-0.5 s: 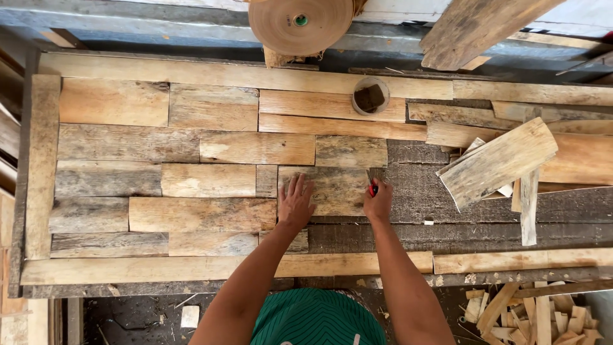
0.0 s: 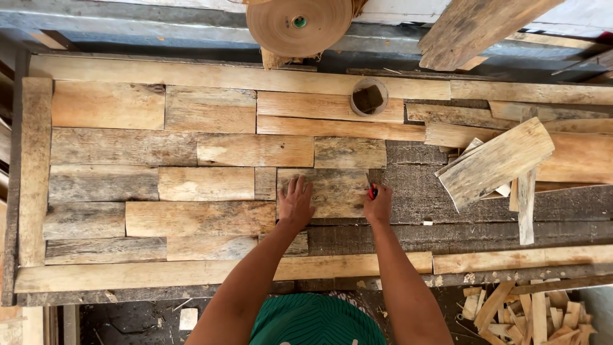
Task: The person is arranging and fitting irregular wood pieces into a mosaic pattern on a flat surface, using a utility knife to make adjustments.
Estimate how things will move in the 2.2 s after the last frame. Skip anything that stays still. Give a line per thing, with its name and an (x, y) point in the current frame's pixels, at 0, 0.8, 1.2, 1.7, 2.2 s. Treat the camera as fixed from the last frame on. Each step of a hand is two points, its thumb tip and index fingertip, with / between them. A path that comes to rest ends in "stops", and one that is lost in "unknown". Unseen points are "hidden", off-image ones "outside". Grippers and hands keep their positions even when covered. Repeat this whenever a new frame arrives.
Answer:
red and black utility knife: (372, 190) (377, 171) (377, 174) (388, 166) (389, 168)
left hand: (313, 209)/(309, 182) (324, 175)/(320, 151) (327, 175)/(323, 148) (327, 175)/(324, 147) (317, 167)/(323, 148)
right hand: (367, 193)/(373, 187) (376, 174)/(383, 159) (374, 178)/(382, 161) (383, 165)/(390, 155) (383, 168)/(391, 155)

